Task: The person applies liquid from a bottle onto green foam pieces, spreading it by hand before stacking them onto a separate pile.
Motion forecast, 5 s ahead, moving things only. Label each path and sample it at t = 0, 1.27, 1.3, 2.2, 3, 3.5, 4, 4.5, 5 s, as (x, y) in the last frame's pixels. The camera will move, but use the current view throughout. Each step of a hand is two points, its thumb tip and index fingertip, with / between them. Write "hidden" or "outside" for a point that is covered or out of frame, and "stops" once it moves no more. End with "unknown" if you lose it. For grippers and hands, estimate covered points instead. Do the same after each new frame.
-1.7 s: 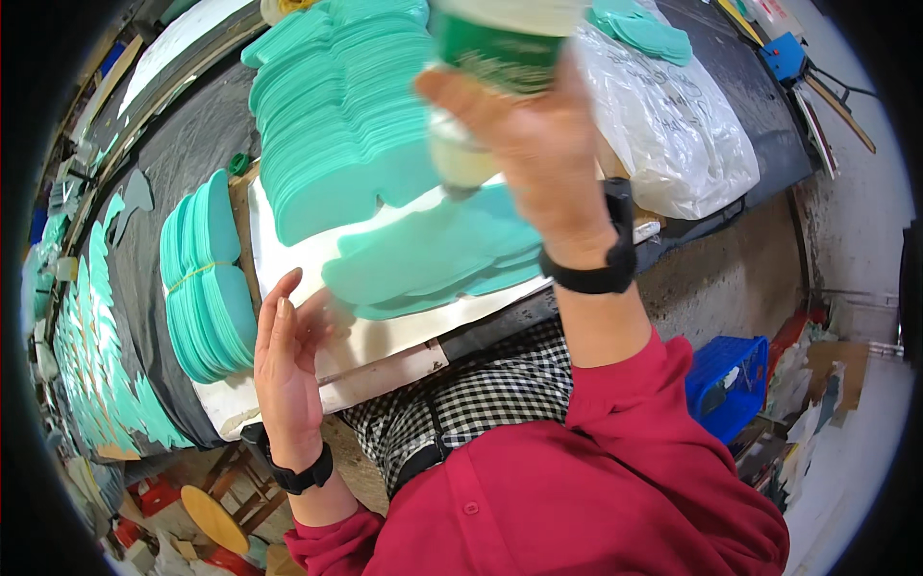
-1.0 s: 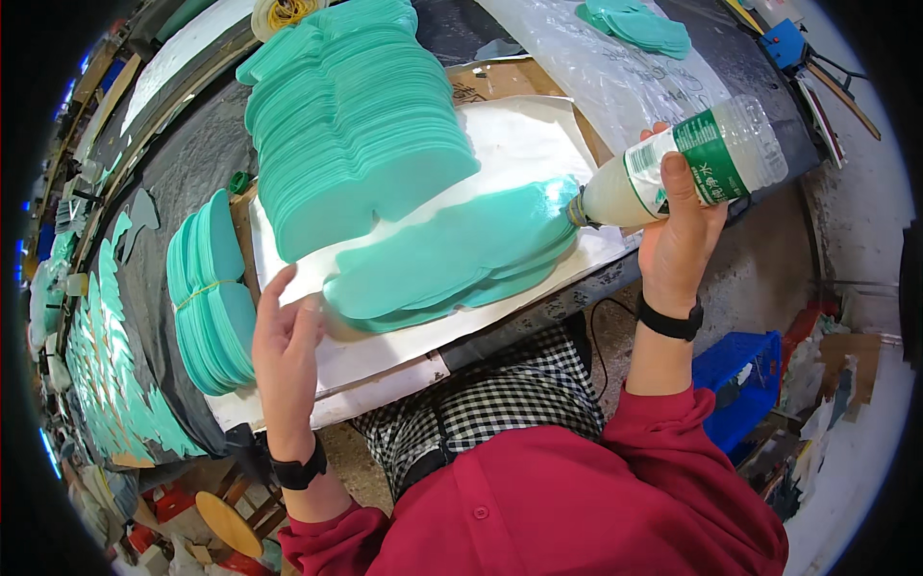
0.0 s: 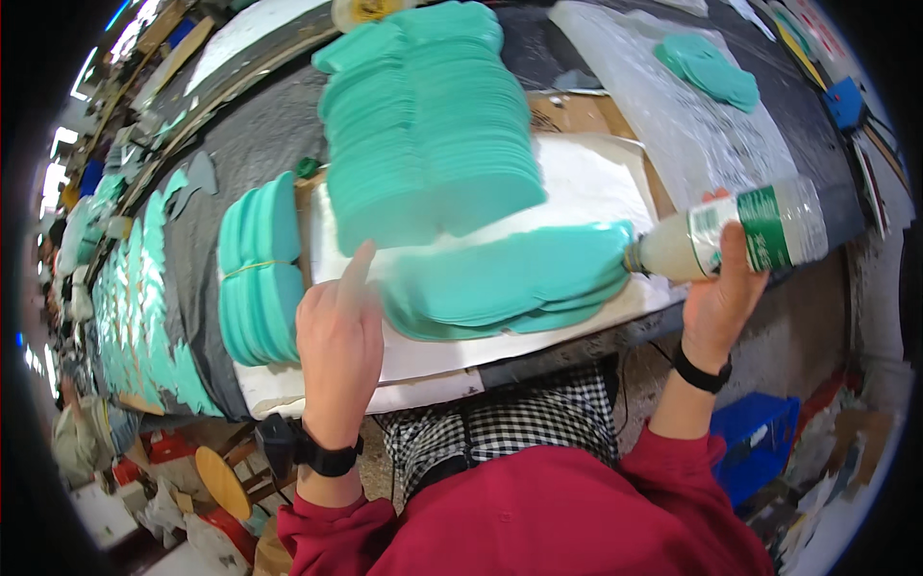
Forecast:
plastic bottle with green label: (728, 233) (732, 239) (718, 228) (563, 177) (721, 212) (719, 230) (485, 296) (469, 335) (710, 272)
green foam piece: (436, 206) (517, 272) (515, 272) (499, 280) (517, 276) (516, 278) (445, 298) (426, 297) (510, 279)
left hand: (370, 294)/(370, 251) (429, 300)/(406, 256) (433, 303)/(412, 261) (399, 345)/(400, 332) (396, 344)/(410, 326) (391, 346)/(407, 327) (357, 320)/(403, 337) (342, 316)/(399, 334) (344, 319)/(401, 328)
right hand: (734, 225)/(741, 195) (739, 257)/(755, 181) (697, 241)/(727, 169) (491, 239)/(528, 159) (699, 209)/(730, 165) (701, 226)/(735, 178) (390, 356)/(471, 194) (397, 412)/(431, 230) (688, 281)/(748, 202)

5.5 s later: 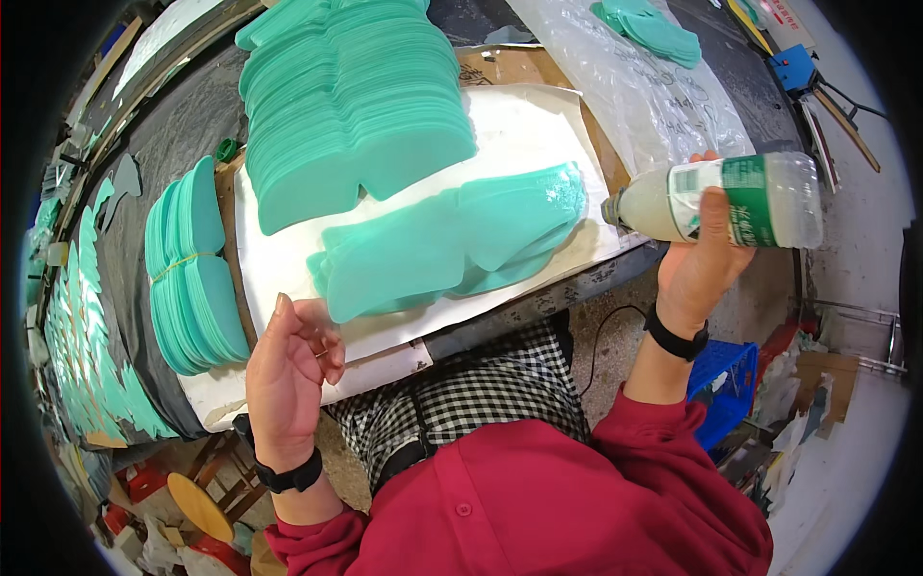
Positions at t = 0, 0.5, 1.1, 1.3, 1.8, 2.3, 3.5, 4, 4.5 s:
plastic bottle with green label: (715, 200) (572, 120) (538, 142) (626, 203) (744, 225) (636, 144) (589, 135) (491, 199) (704, 190)
green foam piece: (454, 235) (431, 247) (409, 254) (451, 239) (465, 236) (442, 239) stops
left hand: (274, 298)/(322, 312) (286, 295)/(324, 308) (291, 291)/(332, 299) (316, 292)/(326, 287) (340, 298)/(365, 274) (336, 279)/(356, 244) (352, 319)/(350, 297) (341, 352)/(336, 333) (365, 316)/(365, 287)
right hand: (701, 185)/(734, 159) (498, 158)/(541, 85) (492, 184)/(531, 71) (592, 250)/(624, 125) (780, 223)/(770, 188) (582, 178)/(600, 96) (518, 186)/(574, 92) (390, 292)/(374, 199) (698, 175)/(732, 142)

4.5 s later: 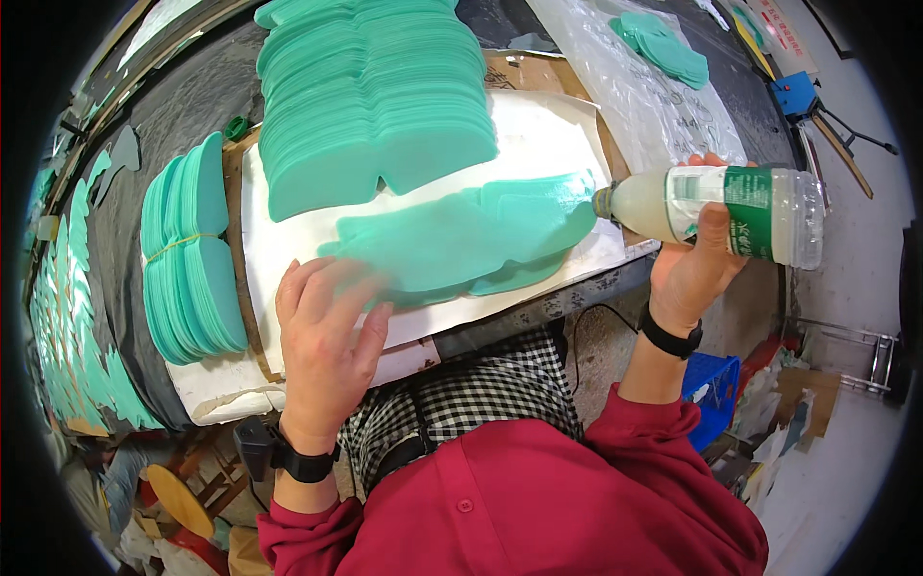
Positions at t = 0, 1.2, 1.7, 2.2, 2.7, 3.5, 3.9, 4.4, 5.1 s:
plastic bottle with green label: (711, 209) (461, 87) (584, 102) (692, 219) (671, 193) (681, 182) (604, 125) (668, 143) (519, 163)
green foam piece: (379, 160) (379, 160) (379, 160) (378, 156) (337, 155) (459, 243) (449, 238) (457, 234) (382, 256)
left hand: (376, 310)/(380, 280) (311, 322)/(305, 297) (308, 225)/(272, 176) (303, 197)/(264, 142) (247, 191)/(217, 145) (375, 271)/(347, 214) (331, 289)/(328, 275) (329, 289)/(332, 264) (308, 289)/(296, 247)
right hand: (709, 196)/(739, 167) (366, 179)/(419, 63) (497, 146)/(561, 66) (669, 210)/(704, 176) (625, 207)/(647, 150) (636, 194)/(679, 145) (493, 190)/(554, 100) (618, 152)/(656, 111) (404, 309)/(402, 185)

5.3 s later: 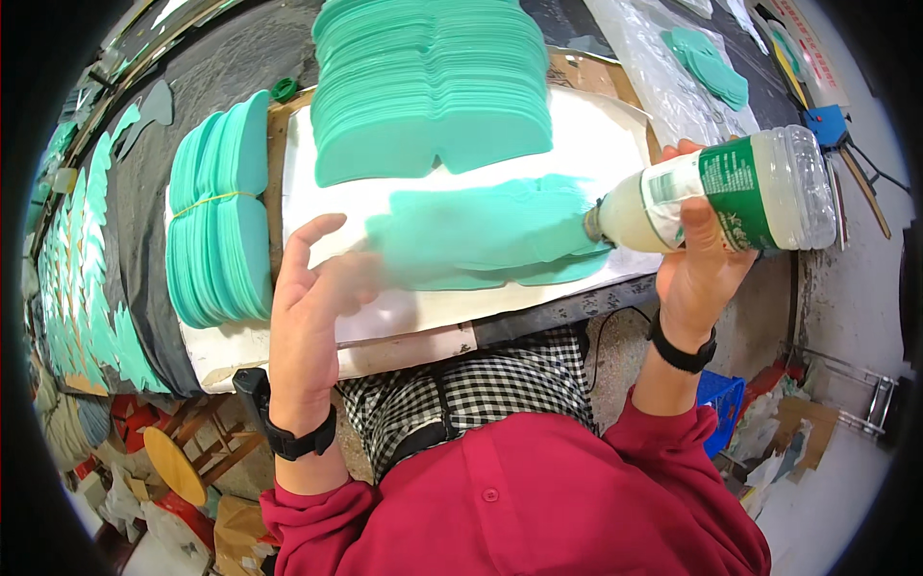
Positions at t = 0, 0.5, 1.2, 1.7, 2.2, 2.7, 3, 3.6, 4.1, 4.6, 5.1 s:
plastic bottle with green label: (714, 194) (616, 158) (455, 87) (655, 202) (629, 200) (739, 260) (722, 236) (757, 222) (772, 257) (685, 125) (682, 88)
green foam piece: (490, 230) (434, 242) (406, 266) (479, 238) (467, 239) (546, 223) (536, 224) (534, 215) (525, 207) (490, 223) (497, 223)
left hand: (349, 259)/(345, 224) (316, 245)/(343, 246) (298, 239)/(336, 250) (292, 238)/(333, 241) (292, 228)/(351, 231) (322, 216)/(373, 225) (327, 215)/(373, 232) (382, 222)/(393, 223) (402, 259)/(437, 242) (382, 276)/(431, 262) (392, 285)/(437, 265)
right hand: (686, 202)/(724, 147) (513, 231)/(574, 108) (348, 193)/(395, 65) (548, 303)/(591, 156) (517, 309)/(577, 171) (727, 270)/(752, 218) (633, 248)/(710, 193) (776, 229)/(769, 178) (809, 259)/(796, 227) (601, 170)/(654, 97) (643, 84)/(658, 63)

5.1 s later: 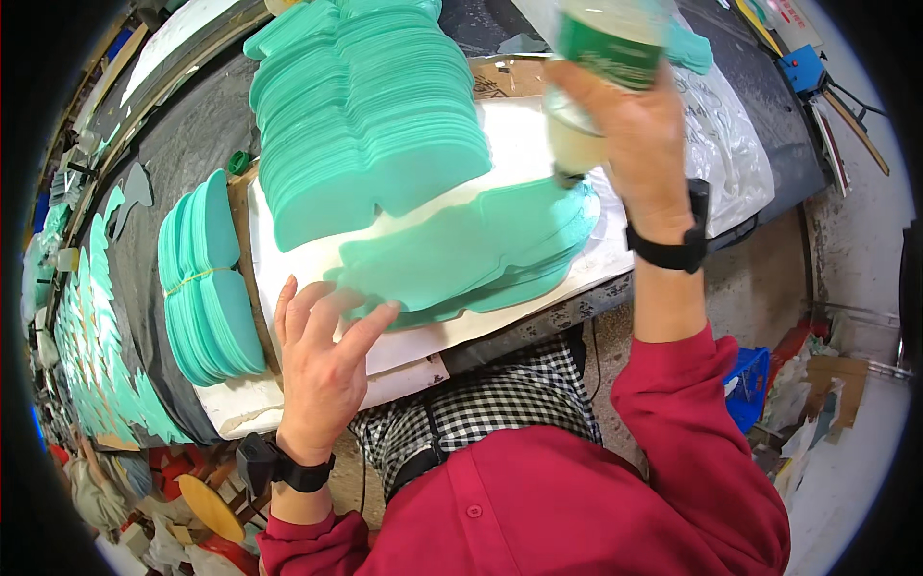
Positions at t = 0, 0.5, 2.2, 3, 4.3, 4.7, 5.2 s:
plastic bottle with green label: (603, 65) (558, 114) (698, 109) (290, 254) (602, 165) (464, 195) (719, 195)
green foam piece: (375, 184) (375, 184) (375, 184) (375, 184) (279, 182) (200, 202) (471, 235)
left hand: (354, 331)/(389, 307) (323, 338)/(326, 320) (302, 253)/(257, 201) (317, 269)/(252, 203) (251, 222)/(188, 158) (199, 256)/(119, 213) (438, 287)/(414, 244)
right hand: (554, 75)/(572, 44) (482, 175)/(516, 97) (655, 103)/(680, 72) (308, 372)/(324, 181) (557, 197)/(590, 122) (447, 233)/(441, 139) (755, 206)/(744, 127)

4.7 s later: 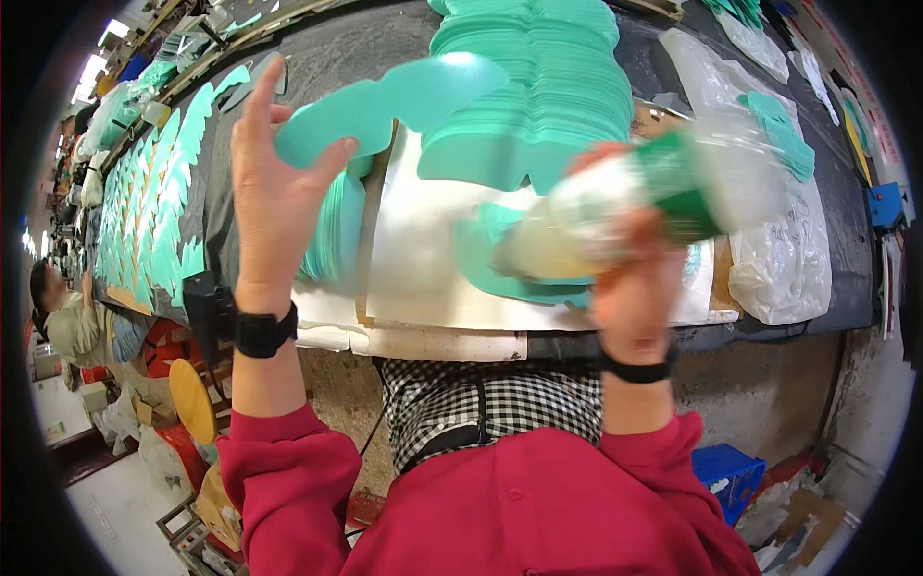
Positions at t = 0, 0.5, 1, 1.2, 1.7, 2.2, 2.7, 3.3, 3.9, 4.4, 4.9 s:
plastic bottle with green label: (642, 202) (792, 275) (766, 193) (730, 178) (694, 200) (796, 274) (731, 313) (483, 177) (783, 275) (787, 310) (802, 329)
green foam piece: (389, 101) (591, 243) (588, 254) (575, 255) (533, 252) (590, 250) (584, 256) (653, 243) (585, 249) (594, 244) (597, 249)
left hand: (347, 151)/(286, 69) (555, 274)/(554, 229) (508, 284)/(517, 258) (499, 293)/(508, 266) (467, 296)/(488, 270) (476, 292)/(492, 264) (473, 292)/(487, 258) (399, 290)/(380, 248) (465, 276)/(467, 256) (487, 242)/(484, 242) (470, 233)/(490, 220)
right hand: (632, 221)/(629, 154) (816, 288)/(822, 232) (699, 198)/(736, 165) (661, 191)/(713, 144) (582, 258)/(627, 181) (801, 260)/(818, 239) (690, 318)/(767, 245) (459, 289)/(473, 196) (763, 268)/(798, 247) (804, 306)/(812, 285) (832, 331)/(827, 302)

